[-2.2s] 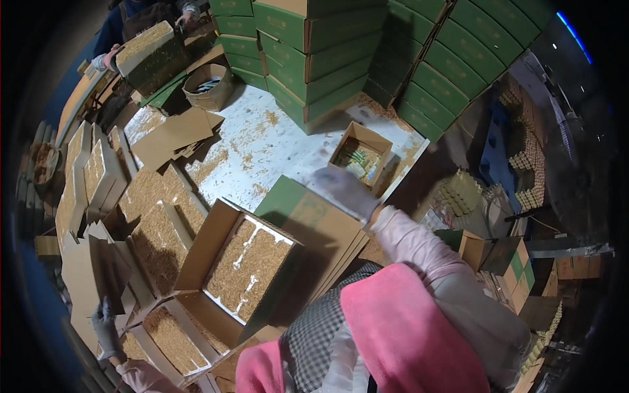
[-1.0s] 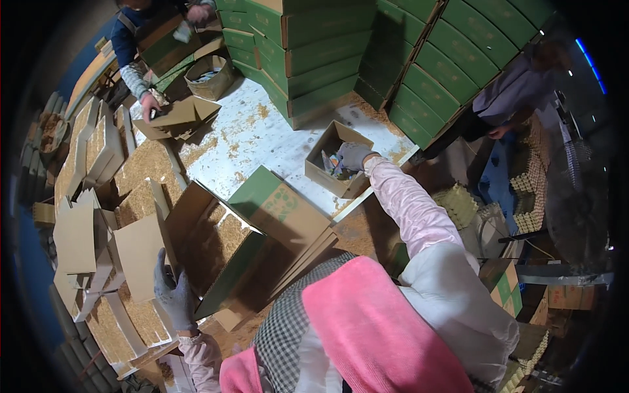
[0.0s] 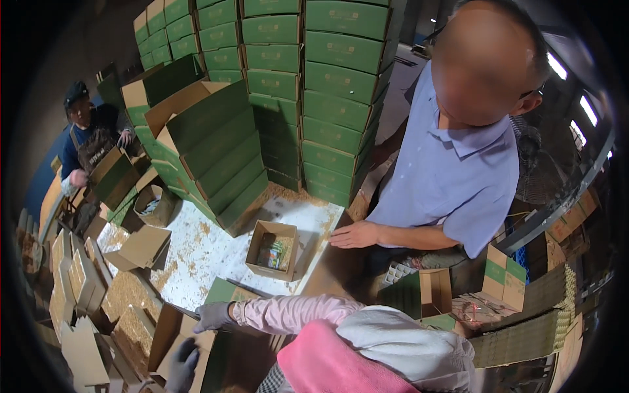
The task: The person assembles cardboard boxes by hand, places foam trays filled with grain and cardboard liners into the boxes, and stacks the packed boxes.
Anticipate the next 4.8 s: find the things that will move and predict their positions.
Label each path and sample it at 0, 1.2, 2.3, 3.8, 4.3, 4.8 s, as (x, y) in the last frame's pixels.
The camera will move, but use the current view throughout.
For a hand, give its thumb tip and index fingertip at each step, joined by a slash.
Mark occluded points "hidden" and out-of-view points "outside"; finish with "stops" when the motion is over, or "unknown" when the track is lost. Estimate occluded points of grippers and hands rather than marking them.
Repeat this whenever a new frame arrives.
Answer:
green and brown cardboard box: (195, 349) (104, 248) (187, 90) stops
green and brown cardboard box: (234, 300) (234, 300) (226, 329) (207, 348) (186, 346) (207, 338)
brown cardboard liner sheet: (189, 354) (101, 265) hidden hidden hidden hidden
left hand: (197, 353)/(194, 342) (106, 308)/(106, 298) (203, 367)/(186, 355) (180, 355)/(169, 339) (198, 391)/(193, 382) outside
right hand: (197, 332)/(201, 316) (154, 171)/(170, 141) (264, 324)/(244, 301) (197, 337)/(179, 312) (182, 365)/(163, 351) (204, 290)/(192, 282)

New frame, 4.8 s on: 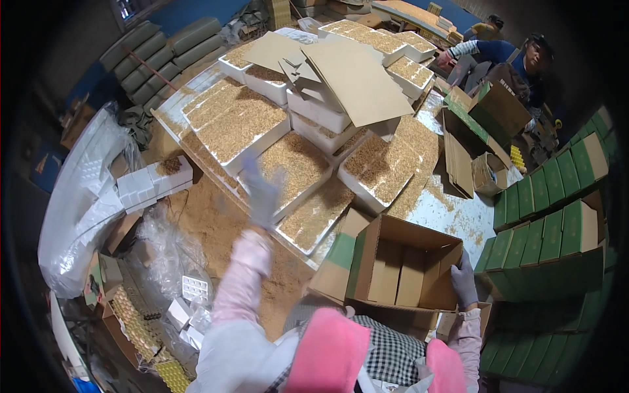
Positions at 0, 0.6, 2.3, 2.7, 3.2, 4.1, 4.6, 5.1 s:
green and brown cardboard box: (405, 265) (406, 265) (400, 260) (400, 260) (403, 262) (429, 226) (600, 217) (596, 222)
white foam tray of grain: (286, 177) (250, 178) (396, 265) (396, 265) hidden hidden hidden hidden
brown cardboard liner sheet: (359, 82) (359, 82) (373, 70) (410, 227) (403, 258) (421, 238) hidden hidden
small printed packet: hidden hidden (449, 318) (461, 264) hidden hidden hidden hidden
left hand: (281, 172)/(253, 158) (203, 185)/(213, 179) (355, 96)/(368, 82) (426, 247)/(447, 222) (397, 293)/(399, 271) (384, 213)/(385, 200) (591, 195)/(583, 201) (464, 250)/(476, 217)
right hand: (450, 265)/(454, 249) (441, 254)/(440, 245) (458, 312)/(461, 312) (460, 285)/(461, 284) (440, 286)/(447, 274) (468, 258)/(464, 243) (586, 272)/(586, 272) (465, 308)/(483, 287)

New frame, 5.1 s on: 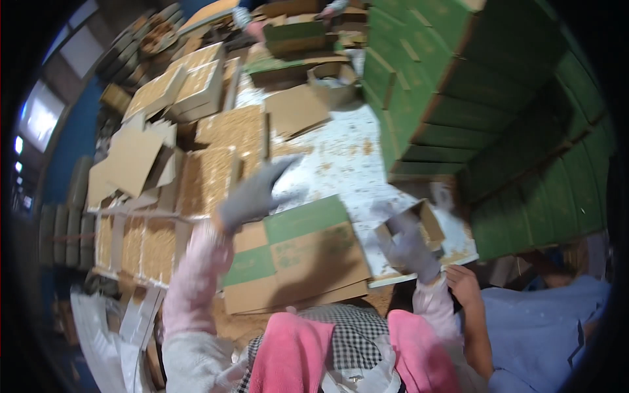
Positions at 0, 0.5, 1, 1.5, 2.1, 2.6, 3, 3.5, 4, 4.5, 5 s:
green and brown cardboard box: (293, 255) (274, 259) (284, 255) (290, 258) (270, 249) (292, 246) (290, 251) (301, 279) (289, 267) (258, 260) (257, 254)
white foam tray of grain: (159, 251) (159, 251) (159, 251) (159, 251) (159, 251) (159, 251) (163, 267) (272, 231) (252, 251) (265, 255) (265, 255)
brown cardboard liner sheet: (132, 160) (132, 160) (132, 160) (132, 160) (132, 160) (132, 160) (132, 160) (132, 160) (132, 160) (138, 158) (109, 169)
left hand: (301, 200)/(295, 155) (216, 308)/(207, 287) (263, 275)/(254, 233) (267, 266)/(265, 244) (219, 259)/(211, 236) (158, 264)/(162, 268) (154, 290)/(157, 282) (221, 243)/(230, 235) (212, 250)/(216, 240) (159, 184)/(141, 168) (104, 184)/(101, 170)
right hand: (370, 247)/(381, 207) (343, 271)/(355, 234) (287, 236)/(318, 187) (301, 253)/(307, 220) (233, 306)/(236, 289) (342, 226)/(341, 217) (325, 220)/(330, 216) (318, 220)/(311, 215) (313, 233)/(311, 221) (310, 233)/(313, 226) (402, 233)/(411, 228)

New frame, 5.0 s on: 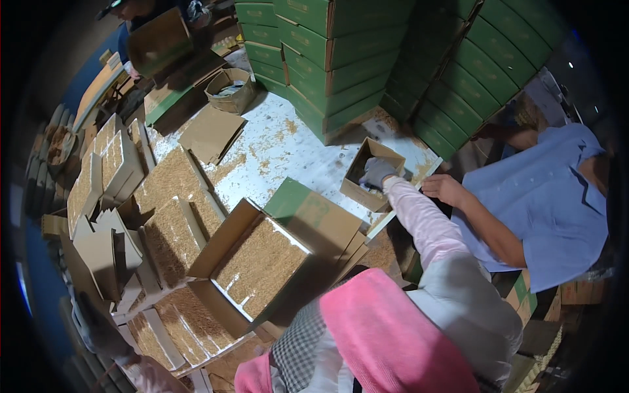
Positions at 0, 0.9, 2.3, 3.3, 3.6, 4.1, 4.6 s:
green and brown cardboard box: (251, 267) (251, 267) (183, 149) hidden hidden hidden outside
green and brown cardboard box: (316, 221) (316, 221) (316, 221) (316, 221) (281, 263) (241, 291) (281, 265)
brown cardboard liner sheet: (84, 285) (229, 278) (170, 170) hidden hidden hidden hidden
left hand: (88, 300)/(77, 289) (284, 242)/(272, 234) (152, 228)/(151, 209) (248, 143)/(217, 110) (300, 329)/(261, 319) (233, 350)/(234, 336) (251, 275)/(227, 246)
right hand: (363, 177)/(368, 169) (281, 219)/(278, 204) (268, 112)/(257, 105) (358, 113)/(354, 80) (351, 248)/(344, 211) (290, 223)/(272, 190) (272, 239)/(270, 190)

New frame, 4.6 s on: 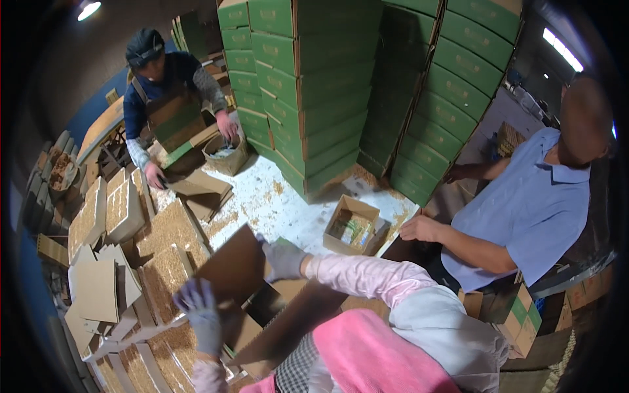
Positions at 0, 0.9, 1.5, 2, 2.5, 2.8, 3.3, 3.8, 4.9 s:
green and brown cardboard box: (265, 305) (236, 303) (264, 294) (255, 297) (279, 319) (263, 311) (249, 301) (243, 304) (243, 304)
white foam tray of grain: (197, 355) (197, 355) (197, 355) (204, 370) (221, 278) (233, 310) (248, 302) (248, 302) hidden
brown cardboard liner sheet: (96, 290) (96, 290) (96, 290) (96, 290) (96, 290) (96, 290) (96, 290) (92, 277) (198, 292)
left hand: (240, 316)/(219, 287) (218, 338)/(209, 329) (216, 380)/(218, 392) outside (187, 318)/(198, 311) (206, 330)/(202, 324) (182, 323)/(154, 304) (92, 292)/(97, 299) (233, 311)/(223, 292)
right hand: (259, 284)/(258, 242) (221, 333)/(213, 319) (287, 247)/(282, 241) (267, 244)/(272, 238) (270, 255)/(265, 253) (264, 259)/(265, 257) (272, 254)/(271, 247) (263, 256)/(265, 255) (260, 294)/(259, 289)

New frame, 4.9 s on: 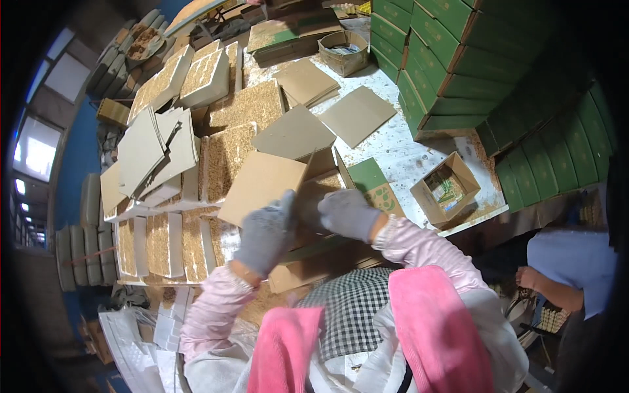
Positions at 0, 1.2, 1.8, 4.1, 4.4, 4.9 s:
green and brown cardboard box: (305, 226) (309, 219) outside hidden hidden hidden
green and brown cardboard box: (371, 189) (371, 189) (371, 189) (371, 189) (328, 228) (329, 207)
brown cardboard liner sheet: (260, 190) (314, 212) hidden hidden hidden hidden
left hand: (289, 222)/(288, 198) (264, 238)/(256, 223) (182, 8)/outside (294, 269)/(266, 230) (311, 296)/(281, 267) (295, 227)/(270, 187)
right hand: (324, 213)/(326, 208) (317, 219)/(319, 195) unknown

